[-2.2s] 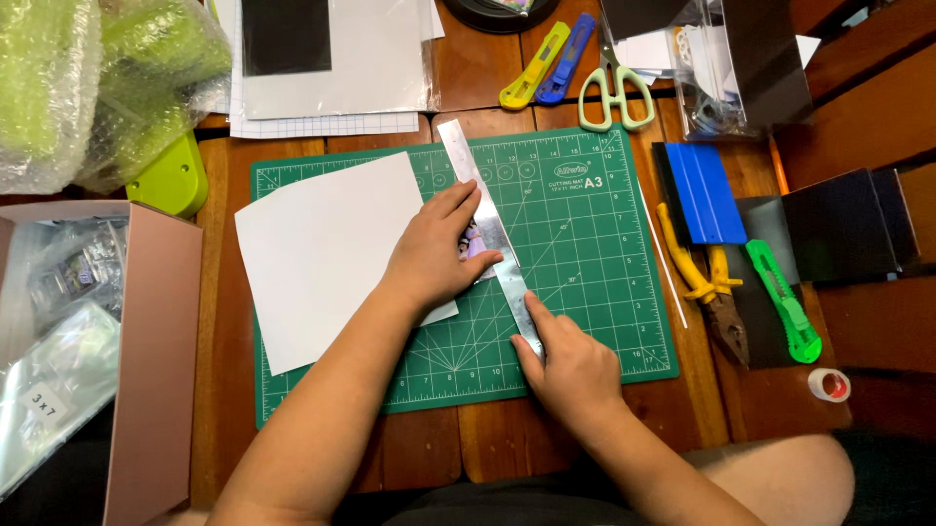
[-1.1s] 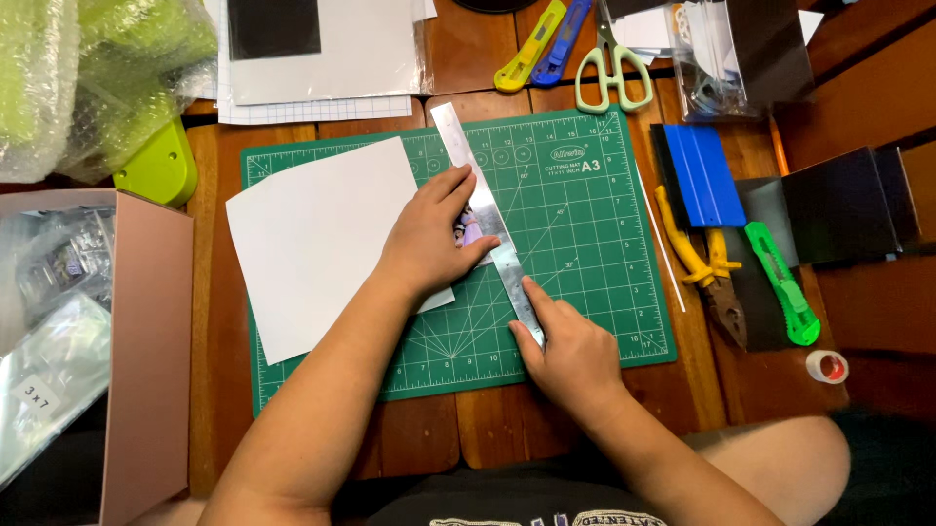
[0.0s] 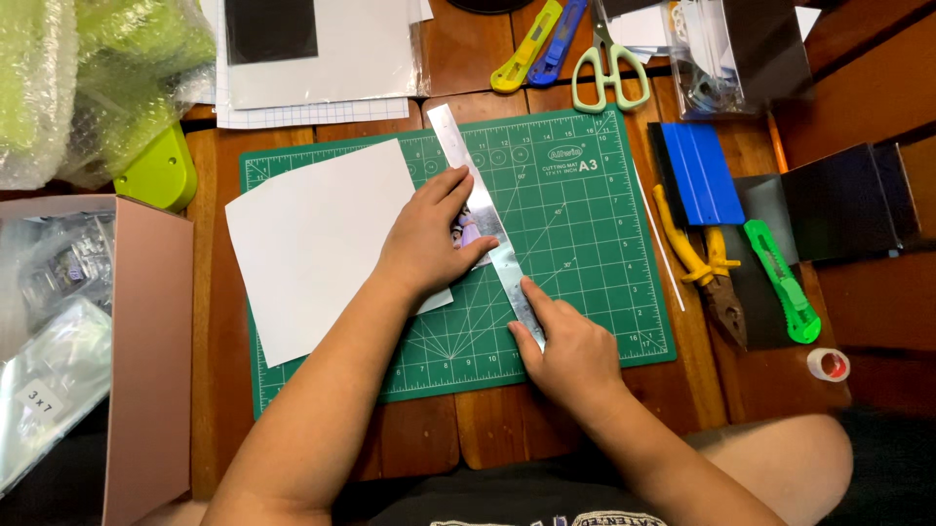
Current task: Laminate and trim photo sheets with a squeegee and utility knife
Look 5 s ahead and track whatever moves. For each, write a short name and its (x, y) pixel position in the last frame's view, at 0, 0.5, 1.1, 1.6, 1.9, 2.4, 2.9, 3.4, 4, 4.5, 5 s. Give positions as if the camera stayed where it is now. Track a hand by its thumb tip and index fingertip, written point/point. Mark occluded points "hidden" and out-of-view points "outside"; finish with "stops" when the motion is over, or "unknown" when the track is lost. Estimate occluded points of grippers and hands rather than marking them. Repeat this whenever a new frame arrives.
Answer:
green utility knife: (782, 281) (782, 281) (782, 281) (782, 267) (814, 265) (552, 322) (539, 330) (541, 326) (569, 264) (544, 209) (494, 210)
left hand: (491, 244)/(469, 180) (495, 245)/(470, 180) (498, 260)/(469, 184) stops
right hand: (514, 328)/(522, 281) (515, 327)/(523, 280) (636, 275)/(655, 244) (775, 298)/(802, 270) (802, 298)/(827, 267) (538, 368)/(560, 318) (540, 369)/(547, 324) (542, 366)/(550, 324) (578, 299)/(567, 257) (555, 207)/(543, 231) (512, 230)/(509, 181)

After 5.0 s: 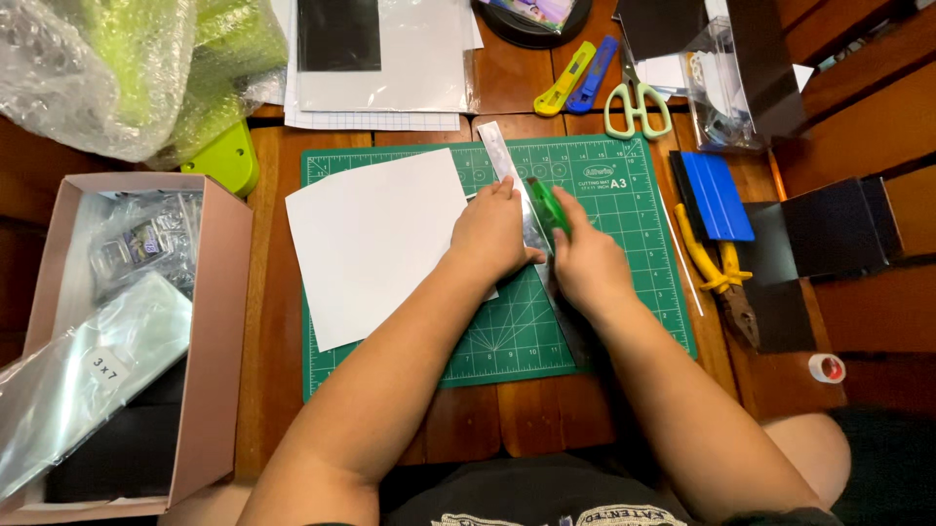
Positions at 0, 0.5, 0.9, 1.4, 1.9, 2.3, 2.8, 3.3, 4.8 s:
green utility knife: (550, 213) (535, 207) (531, 210) (535, 211) (544, 225) (552, 246) (568, 275) (574, 286) (533, 201)
left hand: (539, 263)/(512, 193) (532, 256)/(512, 192) (530, 249)/(513, 191) (528, 248)/(512, 191) (535, 256)/(514, 192) (540, 262)/(514, 192) (541, 263)/(514, 193) (541, 263)/(514, 194) (527, 244)/(512, 192)
right hand: (559, 234)/(556, 192) (546, 226)/(535, 185) (537, 225)/(532, 185) (542, 219)/(531, 188) (549, 237)/(540, 204) (562, 260)/(548, 230) (580, 295)/(563, 258) (587, 309)/(570, 272) (532, 237)/(539, 184)

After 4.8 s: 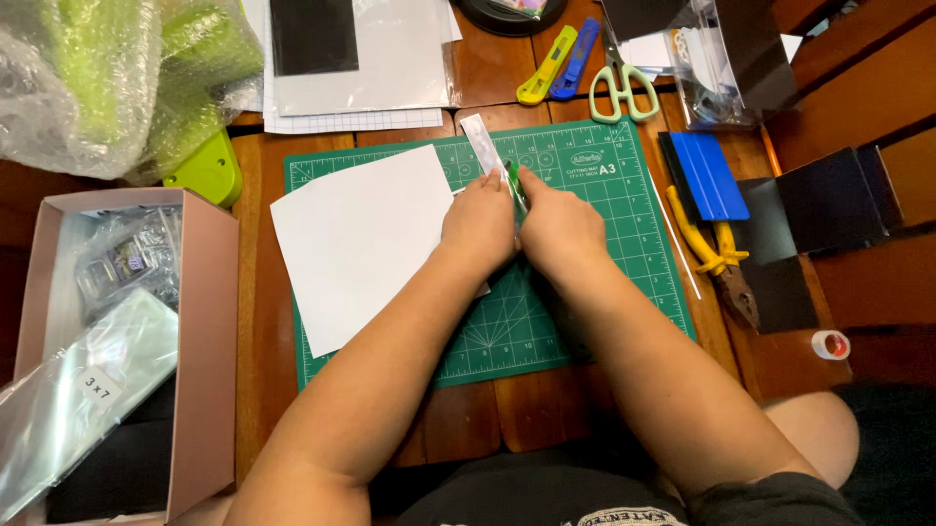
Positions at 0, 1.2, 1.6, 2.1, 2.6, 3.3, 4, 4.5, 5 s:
green utility knife: (518, 193) (530, 215) (543, 241) (558, 269) (571, 283) (523, 188) (518, 201) (542, 243) (563, 278)
left hand: (519, 237)/(500, 184) (523, 249)/(501, 184) (530, 254)/(501, 185) (531, 253)/(502, 185) (530, 254)/(501, 185) (519, 248)/(500, 184) (514, 241)/(501, 184) (530, 251)/(501, 184) (532, 252)/(501, 184)
right hand: (521, 229)/(525, 175) (539, 225)/(529, 197) (557, 251)/(543, 222) (573, 287)/(559, 253) (588, 290)/(574, 256) (536, 205)/(527, 169) (532, 215)/(521, 179) (560, 257)/(543, 226) (580, 298)/(563, 262)

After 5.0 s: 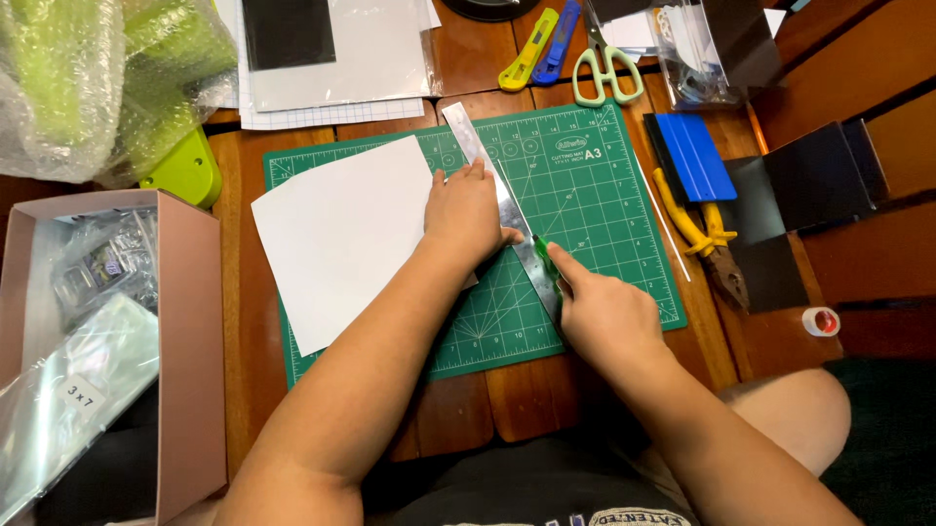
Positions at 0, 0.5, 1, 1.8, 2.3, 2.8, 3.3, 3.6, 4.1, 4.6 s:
steel ruler: (512, 225) (511, 224) (510, 223) (511, 230) (529, 211) (586, 195) (589, 194) (586, 192) (594, 177) (590, 176)
green utility knife: (550, 266) (561, 196) (547, 183) (551, 256) (574, 244) (623, 233) (629, 228) (624, 228) (630, 234) (631, 235)
white paper sheet: (352, 240) (352, 240) (352, 240) (352, 240) (352, 240) (378, 228) (460, 222) (458, 220) (469, 193) (479, 164)
printed photo sheet: hidden hidden hidden (491, 222) (498, 204) (476, 208) (445, 336) (430, 343) (427, 310) (489, 276)
left hand: (520, 241)/(486, 174) (515, 242)/(484, 174) (517, 241)/(486, 174) (516, 239)/(485, 178) (537, 225)/(487, 175) (547, 228)/(535, 201) (534, 359)/(540, 343) (528, 317)/(495, 269) (529, 286)/(498, 236) (481, 205)/(410, 161)
right hand: (567, 286)/(550, 250) (554, 221)/(569, 200) (547, 202)/(554, 202) (543, 280)/(561, 239) (550, 275)/(565, 273) (589, 249)/(596, 251) (594, 246)/(598, 249) (590, 246)/(597, 247) (593, 247)/(597, 244) (592, 253)/(597, 246)

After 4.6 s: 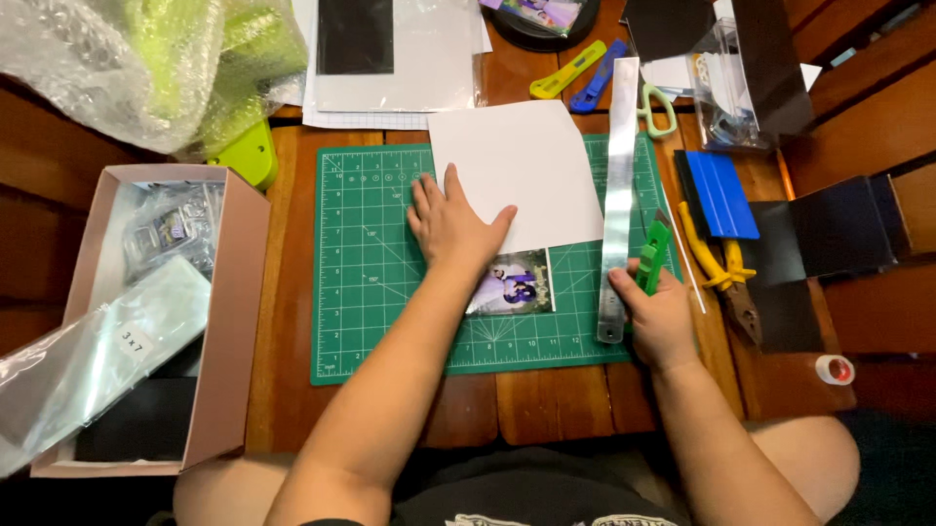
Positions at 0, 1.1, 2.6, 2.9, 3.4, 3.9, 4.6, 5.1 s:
steel ruler: (619, 200) (561, 244) (536, 255) (537, 249) stops
green utility knife: (652, 260) (596, 297) (557, 314) (550, 316) (547, 317) (545, 317) (557, 339) (557, 339)
white paper sheet: (515, 178) (441, 244) (431, 259) stops
printed photo sheet: (512, 283) (531, 237) (529, 260) stops
left hand: (513, 217)/(452, 169) (406, 279)/(363, 234) (509, 191)/(510, 168) (537, 243)/(514, 175) (532, 256)/(511, 174) stops
right hand: (613, 274)/(618, 267) (570, 312)/(576, 324) (548, 340)/(556, 291) (546, 337)/(555, 289) (545, 338)/(555, 289) (544, 339)/(554, 290) (550, 360)/(562, 317) (552, 360)/(562, 318)

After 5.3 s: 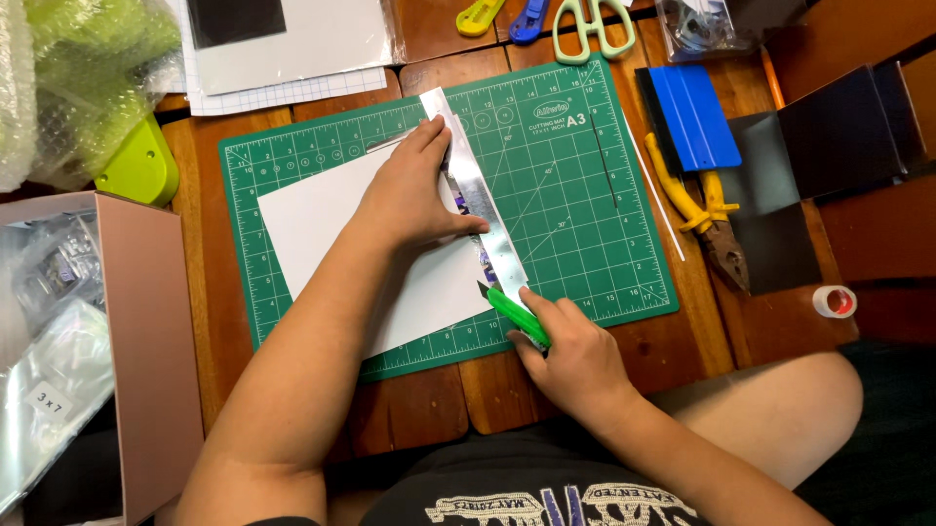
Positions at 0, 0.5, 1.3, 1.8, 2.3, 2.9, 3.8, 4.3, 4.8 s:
green utility knife: (519, 317) (518, 321) (519, 318) (517, 319) (517, 317) (516, 318) (518, 317) (528, 321) (559, 227)
left hand: (483, 237)/(444, 136) (484, 238)/(444, 135) (483, 235)/(445, 135) (484, 239)/(444, 135) (486, 238)/(445, 134) (487, 236)/(446, 131) (486, 235)/(446, 135) (493, 248)/(448, 139) (501, 264)/(451, 143)
right hand: (517, 341)/(522, 294) (518, 344)/(522, 295) (522, 344)/(521, 296) (520, 343)/(522, 298) (518, 343)/(521, 299) (518, 343)/(521, 301) (518, 344)/(521, 300) (523, 345)/(520, 294) (548, 240)/(537, 249)

